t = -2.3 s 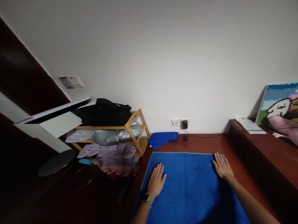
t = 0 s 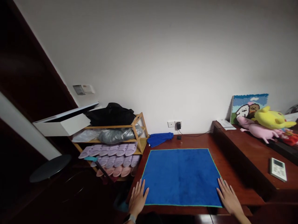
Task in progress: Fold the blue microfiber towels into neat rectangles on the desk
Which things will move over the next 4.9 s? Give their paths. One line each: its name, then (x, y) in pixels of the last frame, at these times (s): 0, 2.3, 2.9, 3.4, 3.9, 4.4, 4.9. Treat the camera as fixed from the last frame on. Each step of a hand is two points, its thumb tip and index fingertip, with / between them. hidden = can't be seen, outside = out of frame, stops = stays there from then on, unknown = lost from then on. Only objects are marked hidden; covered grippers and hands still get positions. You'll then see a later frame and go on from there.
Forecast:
blue towel with green trim: (181, 176) (170, 173) (158, 176) (156, 172) (144, 179) (157, 169) (177, 174)
right hand: (217, 191)/(217, 180) (180, 139)/(179, 141) (150, 153)/(150, 155) (148, 156)/(148, 157) (155, 142)/(157, 144) (189, 137)/(188, 137) (215, 147)/(211, 142)

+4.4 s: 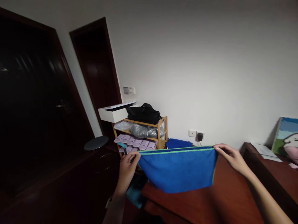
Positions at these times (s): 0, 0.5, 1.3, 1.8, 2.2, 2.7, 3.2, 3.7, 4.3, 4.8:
blue towel with green trim: (179, 169) (199, 181) (211, 197) (194, 192) (196, 193) (198, 192) (196, 192) (198, 191) (196, 188) (196, 185)
left hand: (140, 154)/(139, 155) (159, 153)/(157, 151) (166, 161)/(165, 158) (179, 171)/(179, 169) (181, 188)/(181, 179) (187, 186)/(188, 180) (180, 196)/(178, 185) (189, 186)/(189, 177) (207, 175)/(208, 168) unknown
right hand: (217, 149)/(214, 149) (249, 169)/(244, 163) (267, 186)/(261, 177) (214, 180)/(213, 176) (212, 203)/(215, 193) (216, 193)/(219, 187) (210, 180)/(209, 173) (211, 176)/(213, 171) (211, 175)/(213, 170) (209, 171)/(211, 166)

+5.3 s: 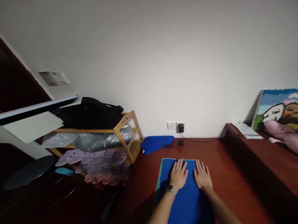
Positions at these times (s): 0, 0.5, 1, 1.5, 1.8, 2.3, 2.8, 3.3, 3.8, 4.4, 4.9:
blue towel with green trim: (183, 194) (181, 194) (181, 195) (181, 198) (183, 200) (182, 203) stops
left hand: (186, 170)/(186, 162) (172, 173)/(170, 164) (168, 174)/(166, 165) (194, 188)/(192, 176) (173, 191)/(169, 178) (170, 188)/(167, 176) (194, 200)/(190, 184) (168, 200)/(163, 186) (197, 211)/(193, 194) (164, 216)/(160, 199) (169, 214)/(165, 197)
right hand: (195, 170)/(197, 161) (195, 170)/(197, 162) (195, 177)/(197, 168) (196, 182)/(197, 172) (196, 181)/(198, 172) (196, 186)/(199, 175) (198, 193)/(200, 181) (197, 190)/(199, 178) (200, 207)/(202, 192) (200, 208)/(202, 193) outside/(202, 209)

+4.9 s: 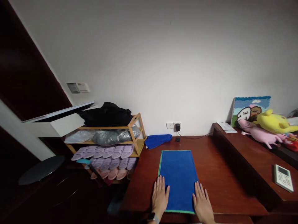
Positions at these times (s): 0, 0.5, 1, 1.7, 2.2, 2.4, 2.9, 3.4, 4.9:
left hand: (170, 186)/(166, 176) (181, 193)/(178, 181) (167, 190)/(164, 179) (183, 193)/(181, 180) (193, 194)/(190, 181) (191, 191)/(191, 179) (173, 179)/(171, 170) (167, 179)/(164, 171) (176, 168)/(174, 160)
right hand: (193, 195)/(194, 184) (193, 195)/(194, 185) (192, 191)/(194, 181) (195, 209)/(195, 196) (191, 184)/(193, 175) (191, 183)/(192, 174) (191, 182)/(193, 173) (190, 174)/(192, 166) (188, 165)/(190, 159)

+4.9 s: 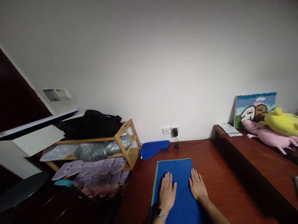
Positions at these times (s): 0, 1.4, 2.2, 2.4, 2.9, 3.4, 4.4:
blue towel with green trim: (179, 193) (178, 188) (176, 192) (178, 197) (199, 191) (200, 192) (203, 170)
left hand: (175, 184)/(172, 173) (169, 178)/(166, 169) (138, 194)/(139, 184) (135, 198)/(135, 188) stops
right hand: (189, 179)/(191, 170) (187, 168)/(189, 161) (187, 168)/(189, 161) (188, 168)/(189, 161) (219, 184)/(227, 185) (187, 194)/(185, 181) (192, 166)/(194, 158)

